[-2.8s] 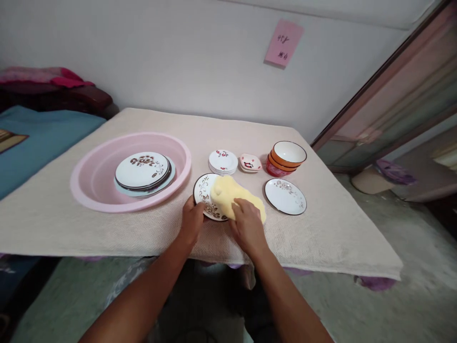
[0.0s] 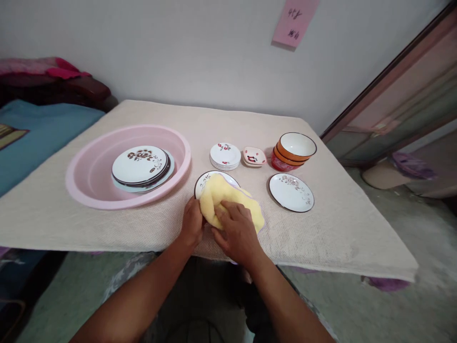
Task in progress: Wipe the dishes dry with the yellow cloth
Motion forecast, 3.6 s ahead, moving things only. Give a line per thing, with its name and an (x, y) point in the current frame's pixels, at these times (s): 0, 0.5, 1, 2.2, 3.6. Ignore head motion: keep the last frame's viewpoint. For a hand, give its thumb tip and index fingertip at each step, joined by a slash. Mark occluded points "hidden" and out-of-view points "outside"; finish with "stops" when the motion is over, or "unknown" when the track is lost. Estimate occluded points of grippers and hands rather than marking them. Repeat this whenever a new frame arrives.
yellow cloth: (227, 200) (232, 195) (239, 186) (243, 190) (244, 187)
white floral plate with dark rim: (216, 194) (218, 200) (233, 211) (231, 204) (228, 211)
left hand: (204, 201)/(206, 201) (207, 198)/(213, 195) (228, 214)/(232, 207) (222, 213)/(225, 200) (223, 206)/(225, 202)
right hand: (217, 230)/(213, 208) (238, 219)/(231, 201) (238, 206)/(234, 188) (243, 210)/(239, 194) (245, 205)/(240, 191)

